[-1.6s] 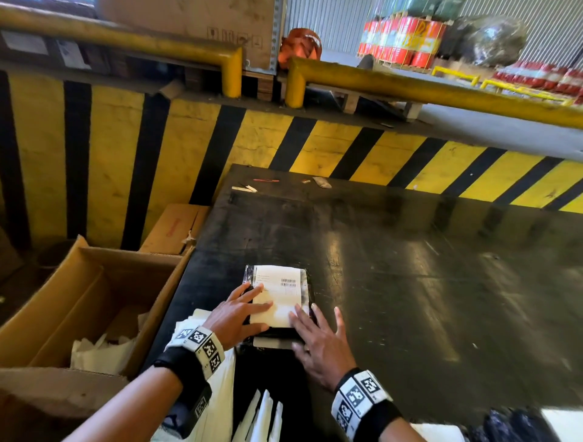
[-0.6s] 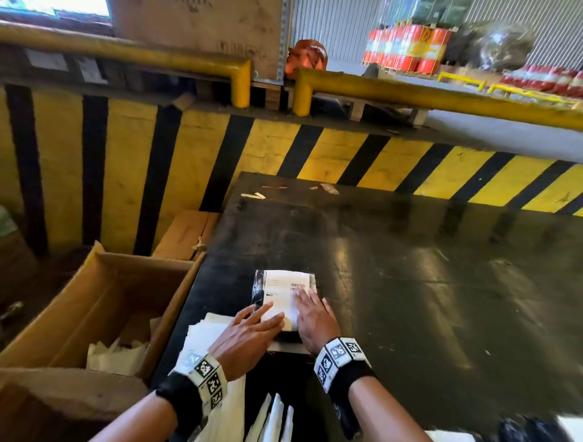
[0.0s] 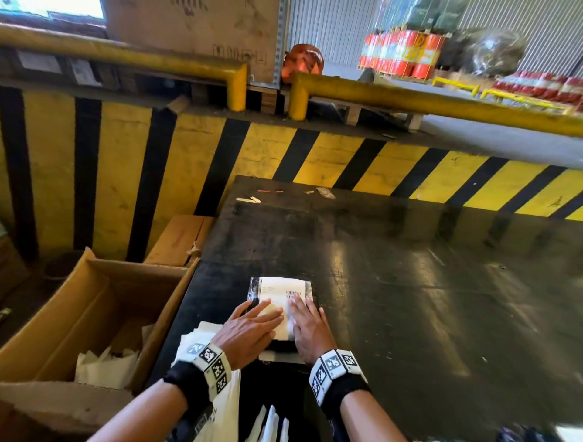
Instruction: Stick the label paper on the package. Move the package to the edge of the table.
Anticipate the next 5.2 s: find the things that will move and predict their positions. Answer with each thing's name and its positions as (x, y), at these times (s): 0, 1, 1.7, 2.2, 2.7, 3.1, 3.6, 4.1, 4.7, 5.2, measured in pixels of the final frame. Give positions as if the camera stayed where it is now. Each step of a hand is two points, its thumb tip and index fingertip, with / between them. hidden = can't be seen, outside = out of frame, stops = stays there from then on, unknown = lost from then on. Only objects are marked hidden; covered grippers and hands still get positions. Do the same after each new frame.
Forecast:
flat black plastic-wrapped package: (281, 311) (281, 311) (281, 311) (281, 312) (282, 312) (293, 320) (411, 420) outside outside outside
left hand: (274, 330)/(285, 314) (278, 294)/(276, 288) (273, 290)/(266, 270) (267, 308)/(251, 287) (272, 302)/(252, 284) (272, 322)/(256, 292) (404, 441)/(371, 374) outside outside outside/(232, 437)
right hand: (295, 319)/(289, 295) (295, 317)/(290, 294) (293, 317)/(289, 294) (292, 314)/(308, 292) (292, 314)/(315, 296) (316, 323)/(333, 298) outside/(474, 402) outside outside outside/(284, 404)

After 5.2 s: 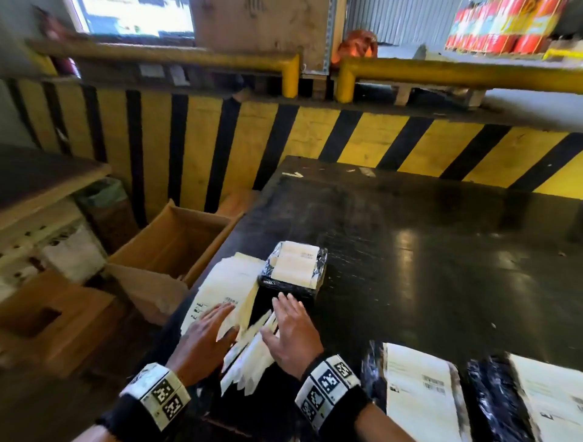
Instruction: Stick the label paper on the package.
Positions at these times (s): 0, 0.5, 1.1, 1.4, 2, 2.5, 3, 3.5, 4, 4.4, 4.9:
white barcode label: (219, 301) (219, 301) (219, 307) (216, 292) (241, 234) (236, 244) (261, 258) (270, 268) (255, 247) (237, 235) (235, 235)
left hand: (240, 326)/(238, 305) (211, 292)/(201, 291) (202, 286)/(199, 292) (204, 267)/(202, 273) (225, 211)/(227, 217) (226, 219)/(225, 220) (246, 254)/(247, 258) (252, 275)/(258, 271) (242, 244)/(240, 247) (219, 225)/(218, 216) (214, 223)/(218, 215)
right hand: (263, 322)/(274, 291) (230, 296)/(238, 284) (229, 296)/(236, 284) (235, 278)/(243, 269) (241, 257)/(238, 258) (237, 239)/(233, 240) (257, 263)/(253, 261) (281, 266)/(293, 257) (260, 239)/(263, 238) (247, 237)/(246, 242) (242, 236)/(242, 241)

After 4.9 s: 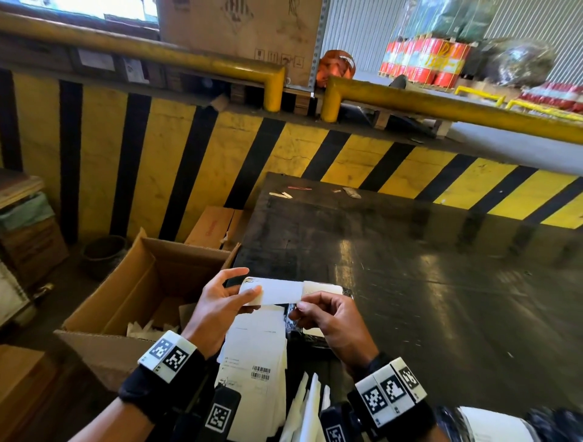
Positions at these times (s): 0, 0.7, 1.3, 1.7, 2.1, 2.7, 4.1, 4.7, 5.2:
white barcode label: (271, 292) (287, 336) (253, 304) (251, 298) (270, 257) (303, 291) (325, 309) stops
white label backing sheet: hidden hidden (313, 306) (385, 320) (306, 421) (302, 401) hidden hidden hidden
left hand: (262, 287)/(249, 267) (288, 293)/(291, 291) (225, 282)/(226, 293) (222, 274)/(225, 280) (259, 284)/(264, 286) (301, 313)/(299, 288) (307, 298)/(305, 301) (305, 298)/(307, 303) (307, 302)/(303, 307)
right hand: (300, 302)/(296, 306) (289, 293)/(282, 297) (363, 300)/(356, 305) (397, 296)/(391, 306) (309, 408)/(309, 419) (327, 287)/(320, 294) (339, 303)/(344, 302) (339, 303)/(348, 301) (338, 303)/(348, 298)

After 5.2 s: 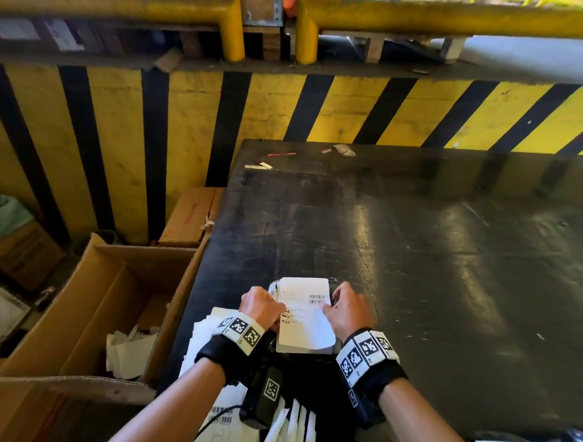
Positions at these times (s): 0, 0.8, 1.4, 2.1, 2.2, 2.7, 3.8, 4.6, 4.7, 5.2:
left hand: (283, 307)/(278, 314) (293, 353)/(279, 319) (293, 350)/(304, 320) (287, 349)/(295, 317) stops
right hand: (322, 303)/(334, 295) (327, 358)/(337, 342) (309, 294)/(319, 280) (295, 287)/(304, 277) (295, 291)/(302, 277) (283, 285)/(284, 279) (307, 327)/(309, 305) (301, 361)/(320, 338) (308, 400)/(320, 359) (322, 422)/(320, 370)

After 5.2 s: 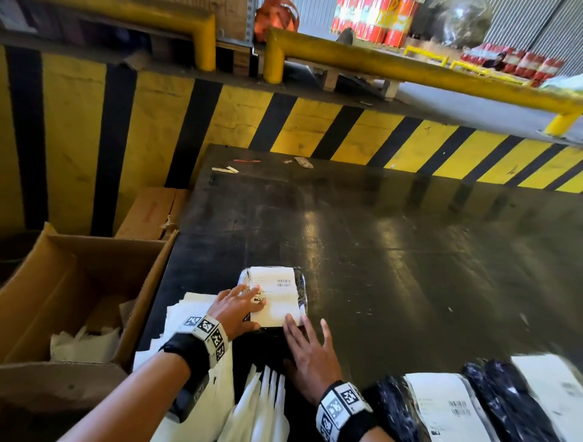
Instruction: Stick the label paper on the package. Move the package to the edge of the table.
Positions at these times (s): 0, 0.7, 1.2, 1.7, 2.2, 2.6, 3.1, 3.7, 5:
thick black plastic-wrapped package: (272, 300) (272, 300) (272, 300) (272, 300) (272, 300) (272, 300) (293, 289) (294, 288) (487, 437)
white barcode label: (274, 296) (274, 296) (274, 296) (274, 296) (274, 296) (274, 296) (293, 286) (295, 286) (500, 441)
left hand: (258, 323)/(266, 297) (239, 334)/(259, 312) (258, 319)/(267, 303) (271, 301)/(275, 287) (268, 285)/(268, 269) (256, 295)/(248, 269) (278, 288)/(270, 264) (277, 288)/(260, 270) outside/(420, 390)
right hand: (290, 381)/(287, 341) (288, 309)/(281, 288) (291, 310)/(281, 288) (288, 312)/(281, 288) (290, 314)/(281, 287) (290, 307)/(281, 287) (310, 293)/(307, 273) (313, 289)/(315, 285) (523, 438)/(525, 392)

